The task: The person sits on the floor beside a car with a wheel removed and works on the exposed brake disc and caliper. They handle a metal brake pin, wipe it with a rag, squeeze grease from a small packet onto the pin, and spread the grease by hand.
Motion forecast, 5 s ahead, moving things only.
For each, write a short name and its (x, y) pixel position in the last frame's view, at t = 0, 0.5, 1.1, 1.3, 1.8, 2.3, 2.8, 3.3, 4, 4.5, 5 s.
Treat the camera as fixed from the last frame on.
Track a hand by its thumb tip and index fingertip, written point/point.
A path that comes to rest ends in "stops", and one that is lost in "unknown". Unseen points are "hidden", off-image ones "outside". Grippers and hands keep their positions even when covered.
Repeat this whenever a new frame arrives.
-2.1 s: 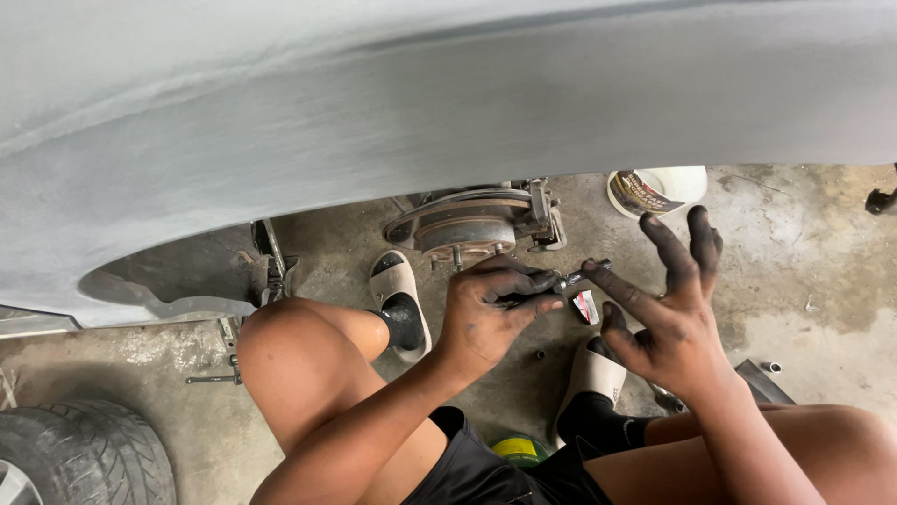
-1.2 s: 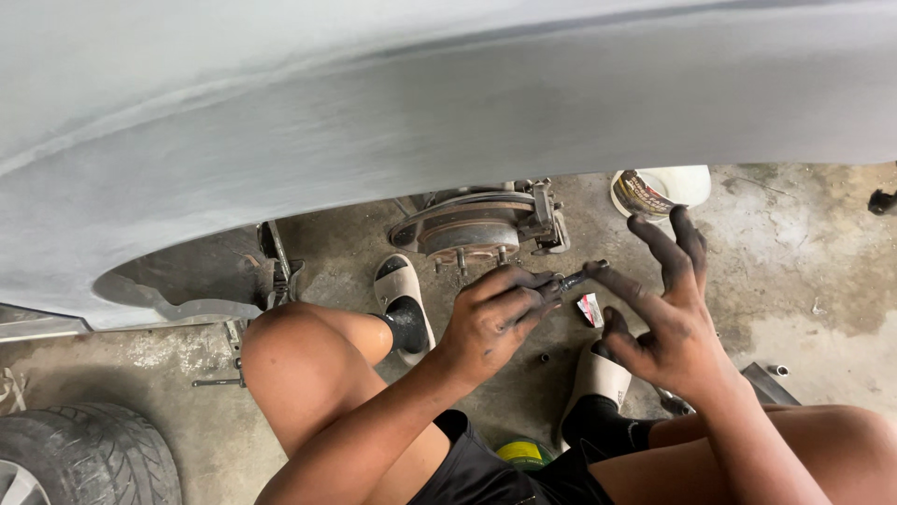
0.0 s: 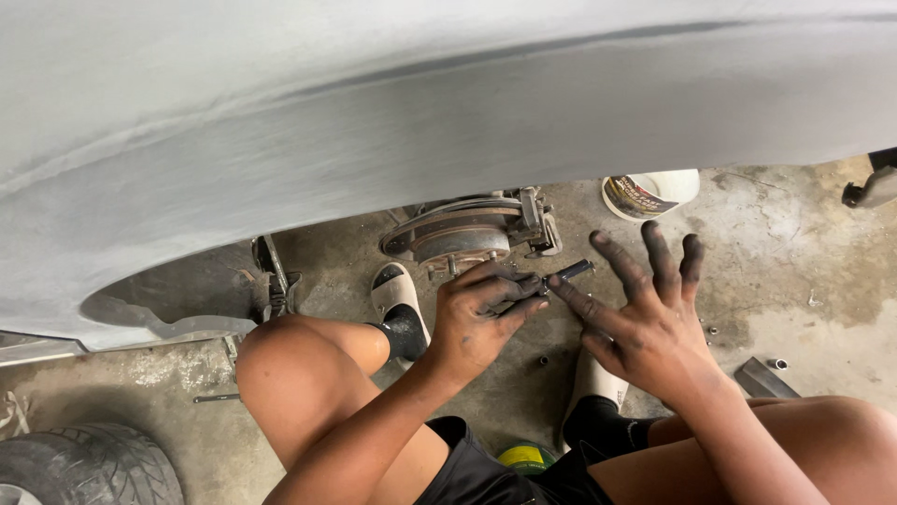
black metal caliper slide pin: (561, 275) (549, 274) (541, 262) (552, 270) (542, 260) (536, 241) (535, 260) (529, 258) (536, 272) (540, 265) (538, 259)
left hand: (540, 307)/(528, 293) (531, 293)/(527, 280) (521, 282)/(521, 273) (520, 282)/(523, 276) (516, 273)/(526, 268) (517, 268)/(522, 262) (504, 268)/(513, 270) (497, 265)/(509, 271) (504, 274)/(516, 285) (511, 285)/(514, 281) (517, 286)/(514, 272)
right hand: (586, 329)/(559, 283) (584, 321)/(559, 274) (579, 309)/(559, 262) (576, 315)/(555, 266) (586, 326)/(563, 254) (557, 318)/(542, 255) (562, 298)/(533, 267) (565, 293)/(538, 265) (581, 286)/(557, 257) (567, 296)/(547, 265) (597, 311)/(567, 262)

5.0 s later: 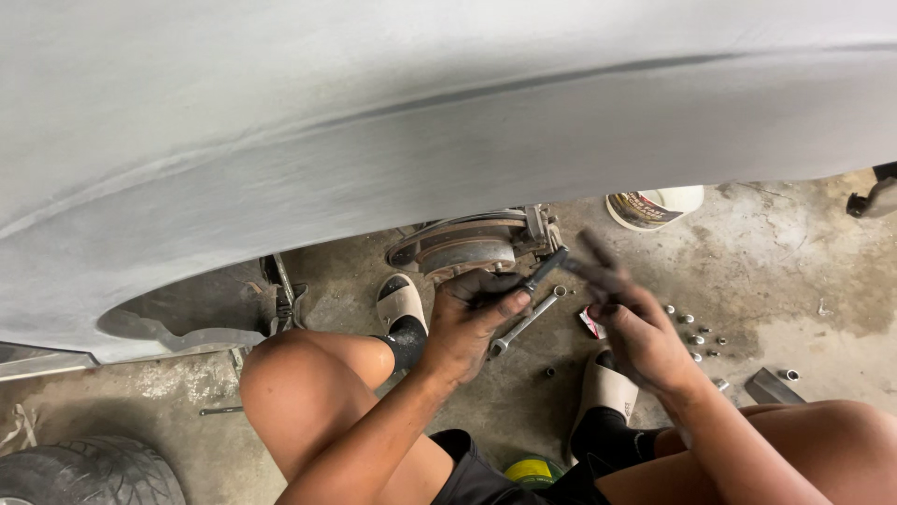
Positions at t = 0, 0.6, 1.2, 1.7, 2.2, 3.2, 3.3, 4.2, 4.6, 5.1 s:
black metal caliper slide pin: (542, 272) (542, 299) (541, 291) (540, 303) (544, 300) (540, 298) (535, 303) (548, 284) (551, 293) (396, 292)
left hand: (521, 298)/(519, 285) (526, 319)/(514, 304) (520, 321)/(519, 306) (527, 334)/(529, 317) (526, 335)/(523, 321) (527, 322)/(503, 324) (526, 321)/(509, 320) (512, 295)/(523, 303) (514, 295)/(526, 307) (387, 287)/(409, 293)
right hand: (602, 323)/(572, 274) (616, 329)/(591, 266) (603, 340)/(578, 282) (592, 338)/(564, 292) (610, 336)/(580, 294) (597, 332)/(570, 287) (589, 340)/(563, 295) (574, 331)/(544, 297) (593, 308)/(580, 270) outside

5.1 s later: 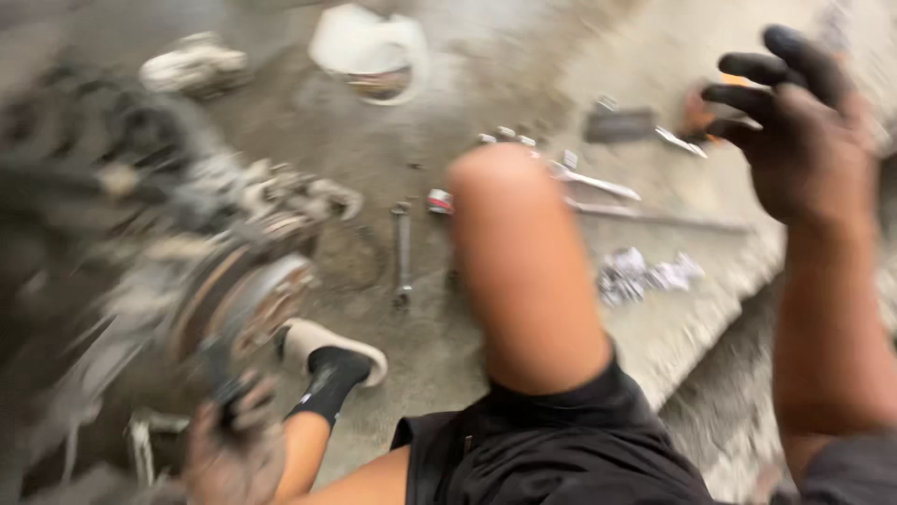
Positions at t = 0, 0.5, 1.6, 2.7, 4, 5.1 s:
black metal caliper slide pin: (224, 393) (224, 405) (310, 362) (308, 376) (331, 371) (343, 366)
small black rubber pin boot: (426, 294) (426, 294) (426, 294) (362, 261) (393, 304) (379, 333)
left hand: (208, 401)/(240, 377) (203, 434)/(234, 405) (299, 394)/(285, 388) (301, 414)/(280, 415) (331, 407)/(301, 403) (348, 393)/(328, 396)
right hand: (763, 126)/(754, 90) (625, 283)/(629, 271) (673, 272)/(689, 264) (375, 251)/(351, 247) (407, 323)/(379, 300) (390, 350)/(363, 319)

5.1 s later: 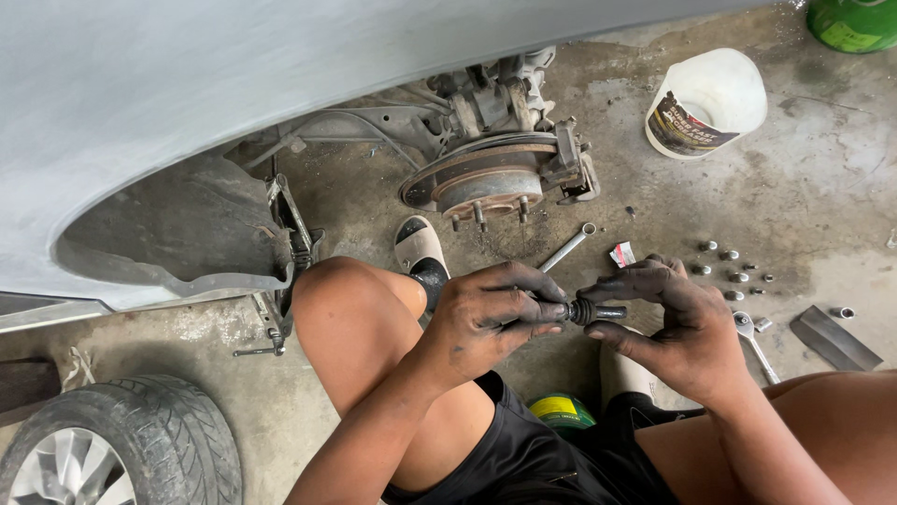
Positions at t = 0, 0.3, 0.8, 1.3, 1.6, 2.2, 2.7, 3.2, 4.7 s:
black metal caliper slide pin: (582, 311) (583, 316) (582, 321) (583, 307) (536, 223) hidden hidden hidden hidden
small black rubber pin boot: (582, 311) (581, 313) (582, 320) (564, 296) (522, 213) hidden hidden hidden hidden
left hand: (558, 333)/(549, 319) (556, 335)/(554, 324) (559, 341)/(563, 328) (551, 310)/(551, 275) (508, 225)/(505, 197) (477, 38)/(460, 25) (457, 45)/(437, 36) (469, 50)/(448, 42) outside
right hand: (596, 333)/(607, 292) (596, 334)/(605, 296) (596, 336)/(605, 295) (726, 249)/(700, 225) (809, 216)/(777, 200) (796, 113)/(778, 107) (814, 105)/(804, 88) (804, 101)/(788, 100) (773, 102)/(763, 88)

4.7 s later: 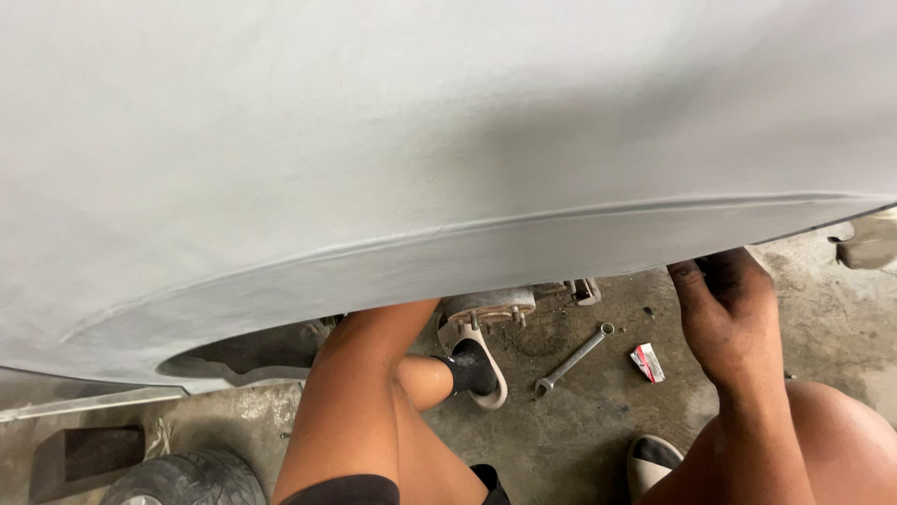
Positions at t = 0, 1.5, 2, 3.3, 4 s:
left hand: (477, 150)/(459, 150) (413, 196)/(402, 197) (417, 202)/(406, 201) (417, 241)/(408, 234) (447, 242)/(430, 230)
right hand: (679, 252)/(681, 236) (697, 275)/(688, 270) (607, 241)/(608, 238) (598, 212)/(613, 196) (636, 246)/(660, 210)

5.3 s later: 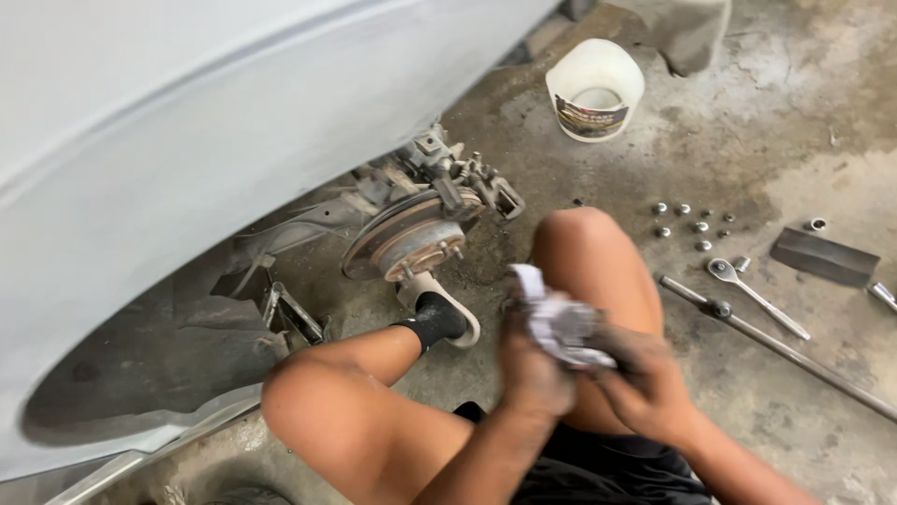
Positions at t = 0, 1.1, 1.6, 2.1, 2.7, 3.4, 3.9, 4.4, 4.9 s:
grease-stained white rag: (561, 325) (370, 337) (375, 343) (368, 351) (369, 343) (371, 345) (431, 278) (513, 334) (542, 355)
dirty steel caliper slide pin: hidden hidden hidden hidden hidden hidden (492, 218) (510, 324) (524, 347)
left hand: (517, 300)/(545, 305) (325, 318)/(351, 306) (328, 323)/(358, 306) (321, 326)/(352, 309) (322, 326)/(353, 308) (337, 319)/(360, 298) (369, 280)/(418, 248) (476, 309)/(520, 302) (506, 325)/(550, 358)
right hand: (599, 369)/(593, 351) (468, 165)/(471, 155) (477, 162)/(480, 151) (478, 171)/(482, 160) (481, 144)/(485, 134) (498, 131)/(502, 118) (489, 206)/(478, 195) (543, 311)/(524, 288) (565, 337)/(546, 317)

